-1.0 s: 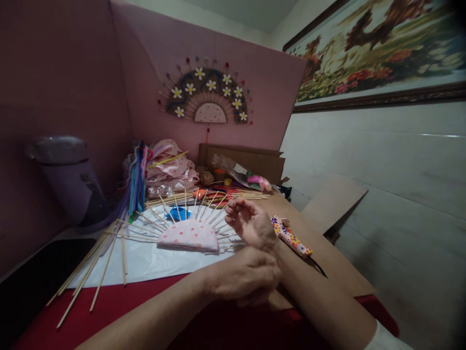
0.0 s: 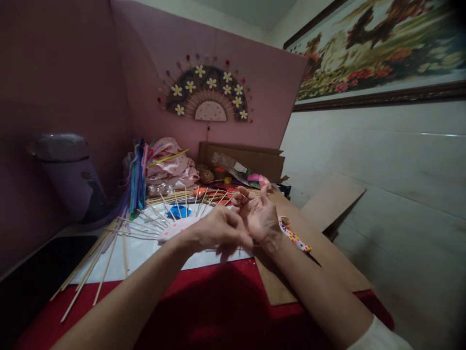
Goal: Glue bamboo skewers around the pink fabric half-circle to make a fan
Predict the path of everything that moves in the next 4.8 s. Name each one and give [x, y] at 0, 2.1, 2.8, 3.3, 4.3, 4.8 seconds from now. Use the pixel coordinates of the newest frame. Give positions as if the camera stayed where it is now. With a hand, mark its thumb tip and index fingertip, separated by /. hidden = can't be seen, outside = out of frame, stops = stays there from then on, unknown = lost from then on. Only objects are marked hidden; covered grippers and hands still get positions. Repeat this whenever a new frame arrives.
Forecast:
left hand: [257, 244]/[245, 250] [248, 217]/[252, 221] [246, 212]/[247, 218] [244, 215]/[248, 220] [243, 216]/[239, 226] [265, 268]/[263, 277]
right hand: [264, 182]/[243, 189] [258, 194]/[214, 205] [256, 196]/[220, 205] [251, 194]/[215, 210] [249, 202]/[232, 200] [262, 185]/[232, 196]

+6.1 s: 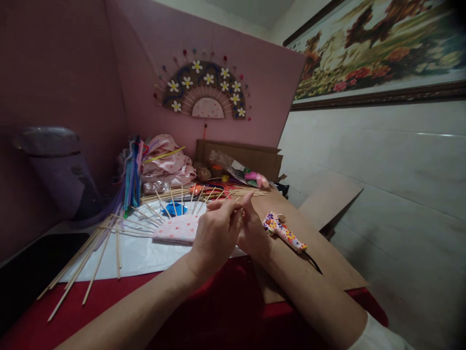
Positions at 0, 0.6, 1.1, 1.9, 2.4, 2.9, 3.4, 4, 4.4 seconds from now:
left hand: [239, 211]/[242, 211] [256, 260]/[257, 269] [264, 291]/[277, 308] [237, 206]/[241, 204] [246, 229]/[246, 237] [258, 271]/[266, 280] [232, 196]/[230, 212] [237, 201]/[238, 220] [221, 195]/[225, 211]
right hand: [248, 190]/[215, 200] [248, 188]/[214, 201] [252, 190]/[212, 206] [241, 193]/[224, 200] [245, 188]/[226, 198] [254, 182]/[234, 195] [253, 182]/[244, 203] [263, 184]/[246, 199] [236, 253]/[234, 216]

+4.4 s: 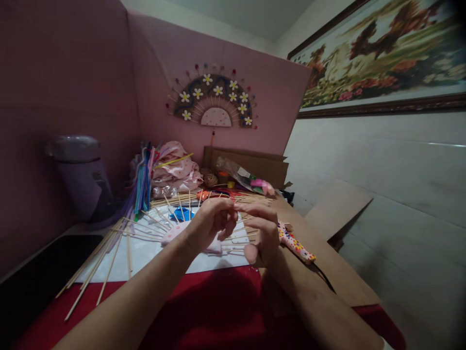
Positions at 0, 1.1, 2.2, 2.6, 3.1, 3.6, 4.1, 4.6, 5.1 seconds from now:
left hand: [231, 202]/[235, 218] [226, 207]/[226, 209] [220, 210]/[224, 207] [233, 203]/[229, 213] outside [261, 218]/[251, 236] [245, 206]/[238, 206] [244, 214]/[244, 208] [243, 218]/[242, 209]
right hand: [247, 261]/[245, 223] [217, 264]/[220, 238] [231, 254]/[232, 223] [253, 195]/[251, 195] [249, 198]/[250, 200] [246, 197]/[249, 201] [246, 201]/[248, 199] [243, 205]/[245, 192] [242, 206]/[244, 194]

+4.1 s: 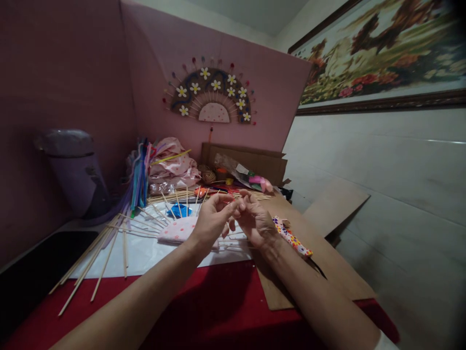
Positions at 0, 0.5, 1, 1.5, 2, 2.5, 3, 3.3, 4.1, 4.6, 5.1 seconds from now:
left hand: [242, 202]/[235, 202] [241, 211]/[241, 204] [240, 214]/[239, 205] [242, 217]/[243, 207] [244, 216]/[248, 205] [240, 209]/[237, 201] [247, 207]/[246, 214] [247, 208]/[244, 212] [246, 209]/[242, 213] [245, 207]/[245, 214] [239, 210]/[234, 217]
right hand: [243, 197]/[245, 195] [241, 201]/[243, 188] [239, 202]/[241, 191] [239, 199]/[241, 194] [241, 199]/[244, 194] [247, 195]/[240, 192] [245, 195]/[235, 195] stops

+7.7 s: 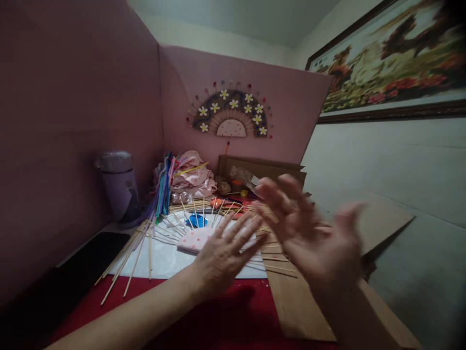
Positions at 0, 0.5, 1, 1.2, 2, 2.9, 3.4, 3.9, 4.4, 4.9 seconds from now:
pink fabric half-circle fan with bamboo skewers: [202, 241] [202, 241] [202, 241] [204, 243] [210, 243] [232, 187] [231, 199] [233, 197] [237, 194] [243, 203]
left hand: [249, 248]/[266, 236] [242, 257]/[257, 248] [180, 246]/[177, 239] [176, 247]/[178, 241] [186, 241]/[187, 236] [210, 194]/[211, 187] [210, 205]/[212, 197] [210, 203]/[213, 192] [217, 200]/[218, 195] [233, 218]/[231, 205]
right hand: [356, 213]/[280, 186] [263, 226]/[255, 224] [229, 261]/[232, 244] [231, 261]/[230, 246] [246, 260]/[234, 248] [240, 199]/[235, 202] [244, 214]/[240, 219] [248, 215]/[244, 225] [259, 203]/[252, 208] [256, 206]/[251, 204]

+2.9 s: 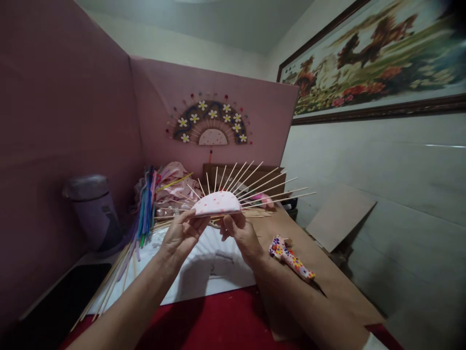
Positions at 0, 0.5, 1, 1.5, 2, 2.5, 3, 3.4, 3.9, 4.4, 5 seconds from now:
pink fabric half-circle fan with bamboo skewers: [217, 203] [218, 214] [219, 213] [222, 210] [227, 219] [232, 222] [228, 224] [226, 225] [226, 219] stops
left hand: [196, 213]/[197, 204] [197, 223]/[199, 214] [197, 221]/[200, 209] [203, 220]/[203, 214] [220, 238]/[216, 225] [225, 248]/[225, 224] [221, 243]/[220, 225] [220, 243]/[220, 225] [217, 231]/[218, 221] [213, 231]/[218, 224] [219, 238]/[220, 224]
right hand: [225, 217]/[221, 218] [230, 230]/[227, 234] [234, 231]/[231, 240] [244, 217]/[237, 222] [241, 219]/[237, 217] [236, 226]/[236, 222] [235, 229]/[233, 225] [234, 229]/[232, 225] [237, 225]/[235, 219] stops

